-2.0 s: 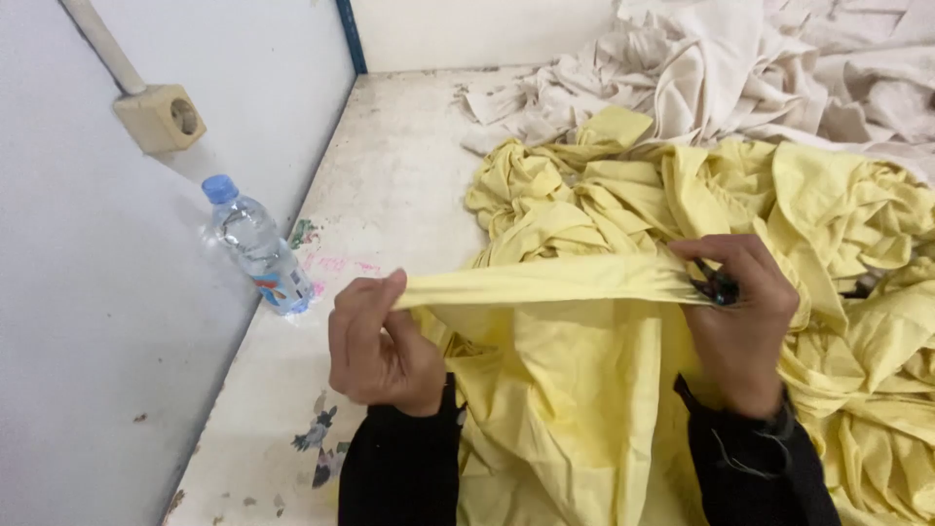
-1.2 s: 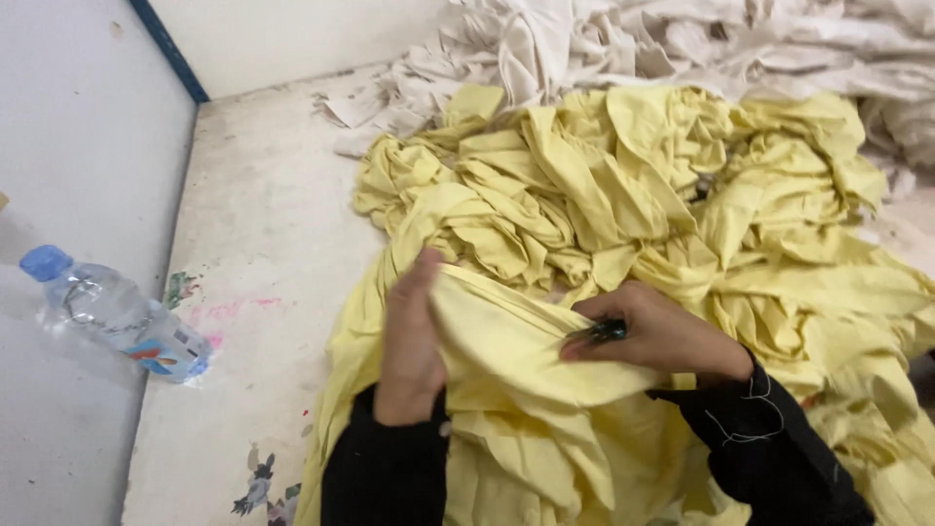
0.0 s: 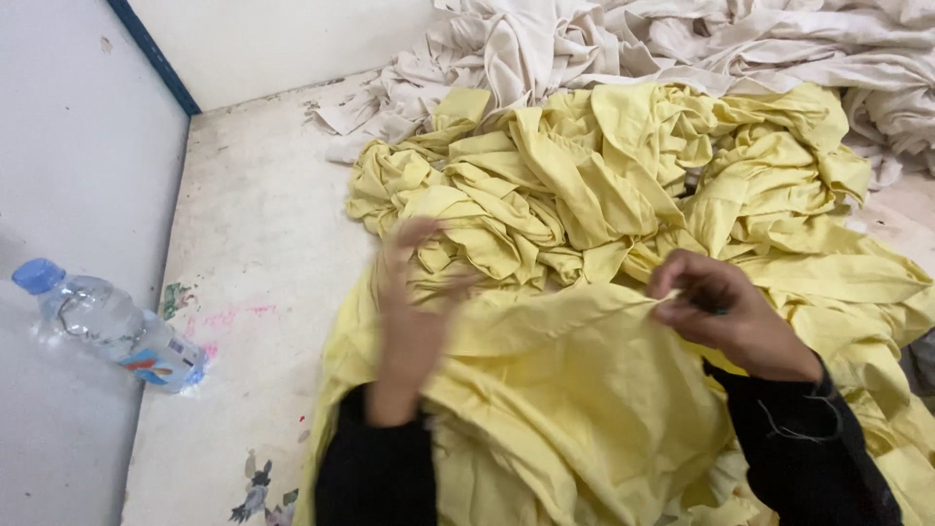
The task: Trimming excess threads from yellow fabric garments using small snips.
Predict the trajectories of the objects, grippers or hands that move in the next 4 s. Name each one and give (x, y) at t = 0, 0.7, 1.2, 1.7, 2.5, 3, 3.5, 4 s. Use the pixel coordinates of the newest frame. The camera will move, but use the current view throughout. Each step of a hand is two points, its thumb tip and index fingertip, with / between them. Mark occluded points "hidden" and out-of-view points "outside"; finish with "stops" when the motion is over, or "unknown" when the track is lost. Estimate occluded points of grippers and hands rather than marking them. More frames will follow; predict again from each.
small dark thread snips: (704, 300) (642, 316) (659, 339) (577, 322) (512, 264) (515, 213) (508, 305) (573, 310)
yellow garment: (562, 394) (520, 395) (490, 390) (505, 401) (464, 364) (485, 375) (450, 379) (437, 393)
left hand: (481, 274)/(439, 222) (362, 253)/(415, 269) (311, 260)/(287, 263) (401, 245)/(396, 256) (370, 234)/(392, 262) (413, 225)/(416, 242) (272, 253)/(302, 256) (152, 295)/(198, 304)
right hand: (657, 312)/(655, 304) (598, 328)/(599, 306) (614, 352)/(628, 353) (522, 314)/(526, 282) (474, 266)/(463, 273) (490, 212)/(489, 212) (474, 351)/(466, 333) (534, 333)/(530, 326)

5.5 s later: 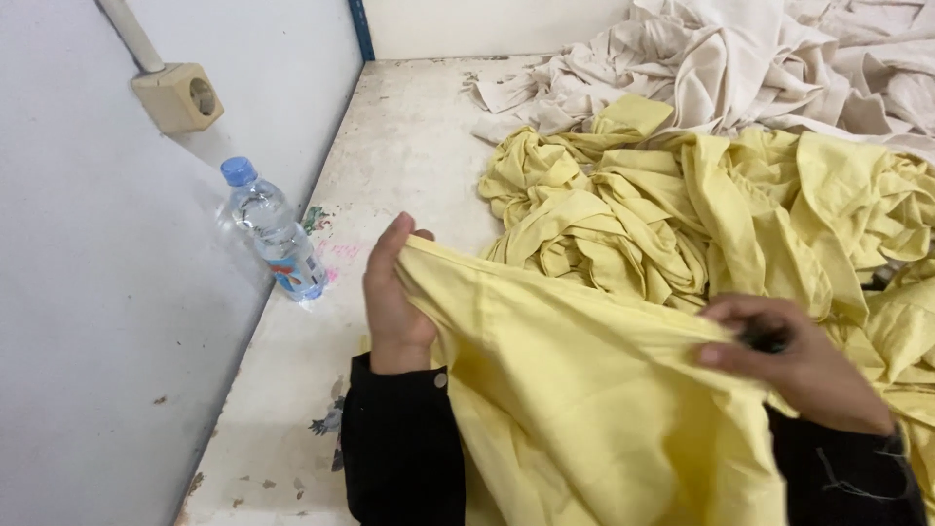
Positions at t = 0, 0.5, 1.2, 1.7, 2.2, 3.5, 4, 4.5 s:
small dark thread snips: (763, 336) (845, 270) (846, 287) (755, 289) (805, 312) (768, 312) (763, 311) outside
yellow garment: (599, 394) (626, 370) (612, 387) (648, 384) (651, 384) (712, 415) (709, 414) (686, 413)
left hand: (406, 220)/(413, 235) (404, 263)/(403, 287) (428, 262)/(414, 223) (615, 266)/(596, 307) (585, 248)/(597, 258) (689, 322)/(689, 328) (689, 319)/(684, 330) (530, 331)/(525, 308)
right hand: (699, 355)/(692, 342) (785, 250)/(794, 245) (783, 277)/(779, 281) (697, 308)/(695, 306) (749, 331)/(726, 264) (751, 324)/(731, 294) (740, 315)/(727, 301) outside

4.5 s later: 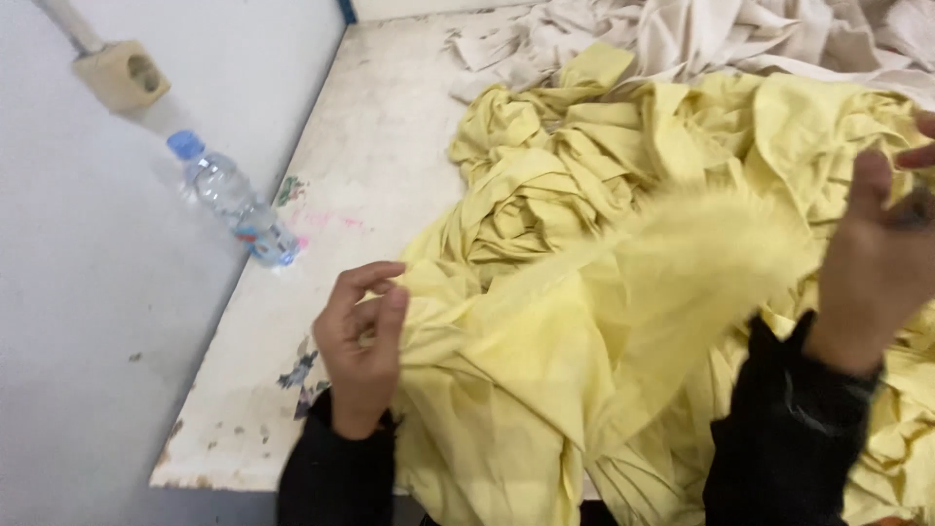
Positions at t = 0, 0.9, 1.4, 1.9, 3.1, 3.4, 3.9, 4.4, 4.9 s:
small dark thread snips: (915, 209) (579, 403) (660, 476) outside hidden (617, 403) (656, 415) (695, 427) (733, 439)
yellow garment: (548, 365) (471, 438) (554, 243) (398, 451) (448, 391) (471, 397) (483, 371) (469, 397) (507, 417)
left hand: (399, 291)/(400, 270) (425, 418)/(415, 370) (296, 107)/(297, 48) outside (357, 396)/(326, 373) (485, 399)/(489, 333) (282, 306)/(280, 287) (328, 437)/(315, 389) (436, 470)/(393, 405)
right hand: (872, 150)/(909, 123) (554, 446)/(558, 407) unknown

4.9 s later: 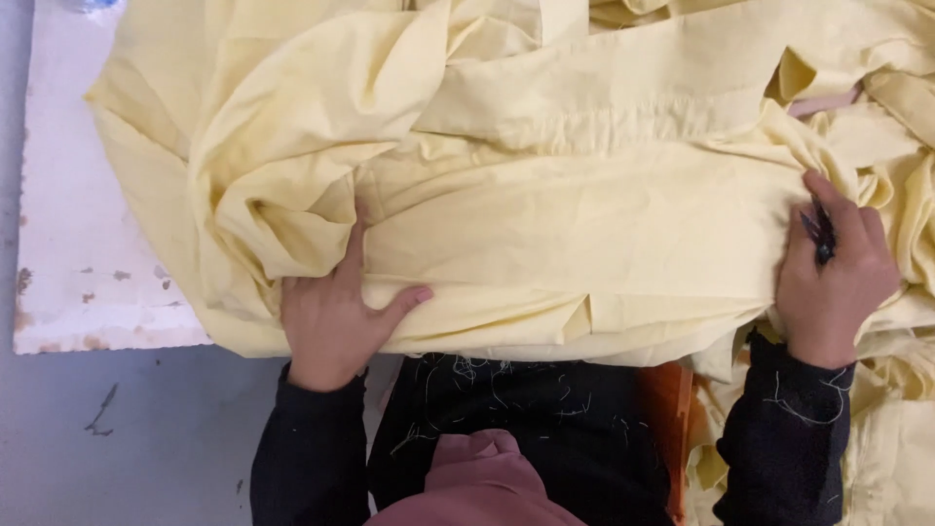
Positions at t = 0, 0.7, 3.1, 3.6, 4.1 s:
small dark thread snips: (820, 231) (811, 222) hidden (877, 12) outside
yellow garment: (526, 219) (495, 216) hidden hidden hidden
left hand: (432, 289)/(360, 211) (305, 249)/(289, 229) outside outside outside

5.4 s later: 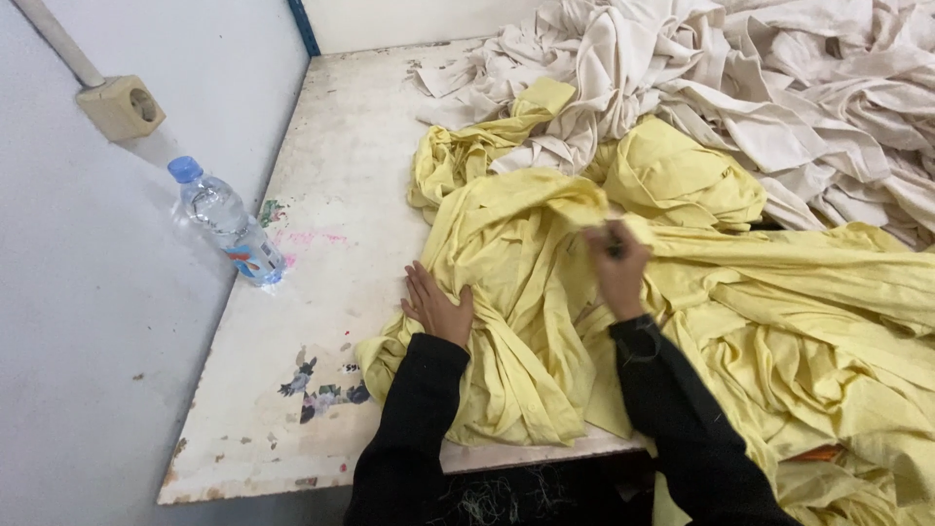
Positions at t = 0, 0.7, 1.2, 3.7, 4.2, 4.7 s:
small dark thread snips: (614, 243) (504, 280) (553, 343) (733, 236) (803, 131) (750, 204)
yellow long-sleeved shirt: (511, 300) (502, 266) (489, 293) (558, 310) (577, 300) (550, 187)
left hand: (468, 294)/(416, 264) (453, 276)/(437, 254) (429, 325)/(399, 301) (420, 333)/(380, 303) (433, 385)/(413, 361) (261, 74)/(258, 30)
right hand: (587, 234)/(593, 243) (507, 288)/(504, 258) (536, 325)/(531, 315) (705, 214)/(704, 206) (744, 130)/(745, 128) unknown

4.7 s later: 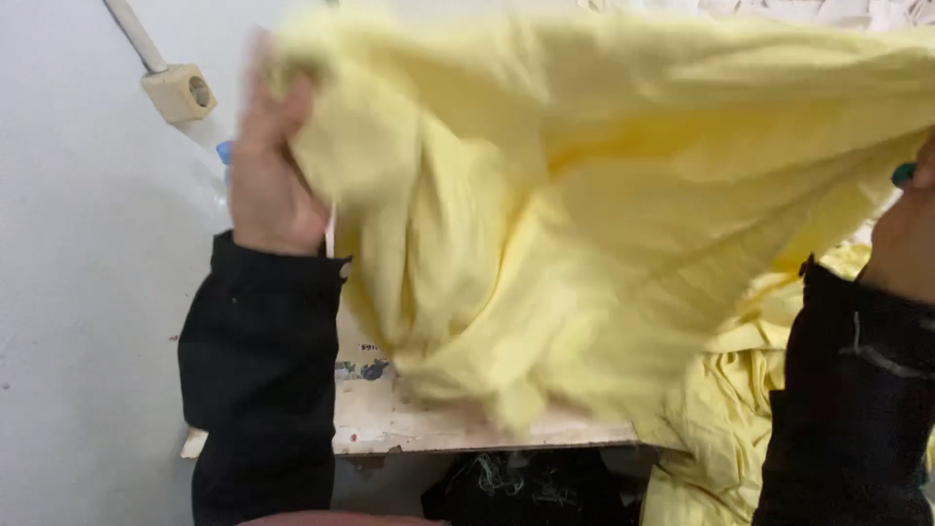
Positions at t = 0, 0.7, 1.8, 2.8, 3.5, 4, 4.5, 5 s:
small dark thread snips: (740, 231) (693, 293) (720, 354) (575, 315) (561, 347) (580, 385) (632, 439) (612, 459)
yellow long-sleeved shirt: (555, 205) (504, 290) (516, 257) (504, 249) (492, 252) (492, 248) (494, 260) (500, 281)
left hand: (320, 98)/(319, 62) (406, 377)/(373, 369) (536, 338)/(531, 297) unknown

